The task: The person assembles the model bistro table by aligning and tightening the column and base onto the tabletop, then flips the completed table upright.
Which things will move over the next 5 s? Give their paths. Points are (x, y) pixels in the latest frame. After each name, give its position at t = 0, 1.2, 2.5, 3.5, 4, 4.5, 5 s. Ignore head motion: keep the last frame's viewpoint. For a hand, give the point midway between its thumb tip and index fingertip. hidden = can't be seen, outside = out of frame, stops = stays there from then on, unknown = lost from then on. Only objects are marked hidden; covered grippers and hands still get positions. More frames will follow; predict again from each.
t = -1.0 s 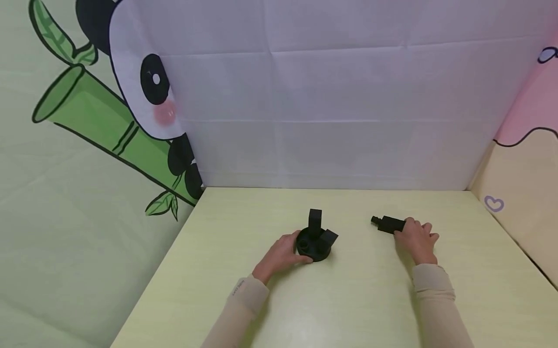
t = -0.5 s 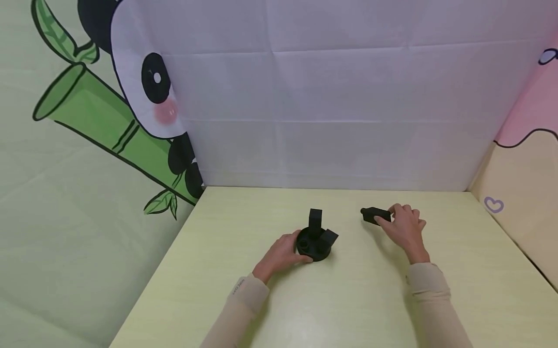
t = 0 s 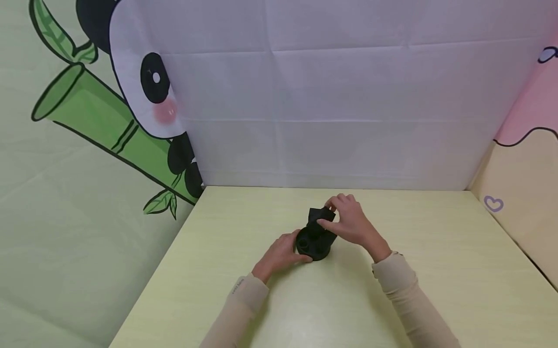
black threaded model leg: (323, 216) (304, 233) (305, 236) (302, 237) stops
right hand: (316, 216) (297, 227) (301, 233) (296, 236) (295, 234) stops

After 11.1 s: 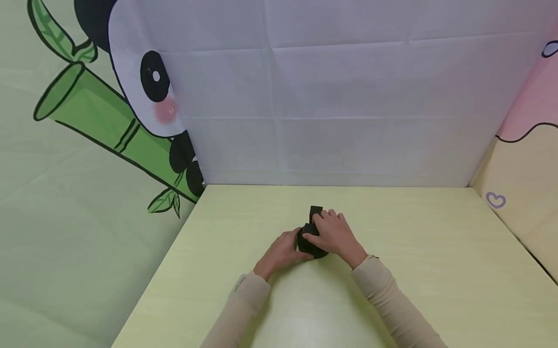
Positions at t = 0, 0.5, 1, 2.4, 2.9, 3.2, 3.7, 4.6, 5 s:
right hand: (303, 230) (305, 231) (303, 235) (297, 236) (297, 235) (298, 236) (295, 235) (291, 232) (294, 229)

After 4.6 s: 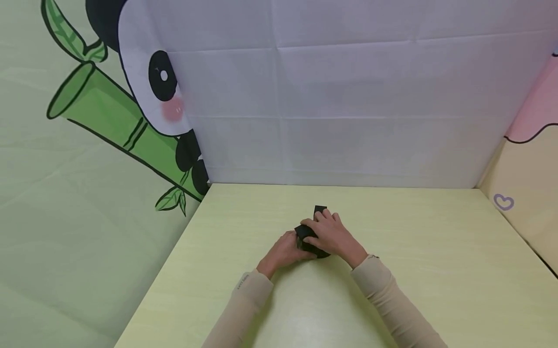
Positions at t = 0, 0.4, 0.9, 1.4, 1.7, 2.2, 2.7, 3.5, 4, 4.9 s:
black round model top with attached legs: (318, 246) (318, 246) (318, 246) (318, 246) (318, 246) (318, 246) (323, 237) (338, 226) (344, 228) (344, 227)
black threaded model leg: (303, 234) (306, 231) (307, 231) (306, 230) (305, 232) (308, 231) (308, 230) (321, 209) hidden hidden
left hand: (307, 243) (311, 241) (312, 242) (311, 242) (309, 242) (307, 242) (308, 241) (317, 222) (323, 223) (322, 224)
right hand: (296, 230) (299, 228) (300, 227) (299, 227) (303, 220) (339, 229) (329, 246) (343, 226) (350, 226) (349, 225)

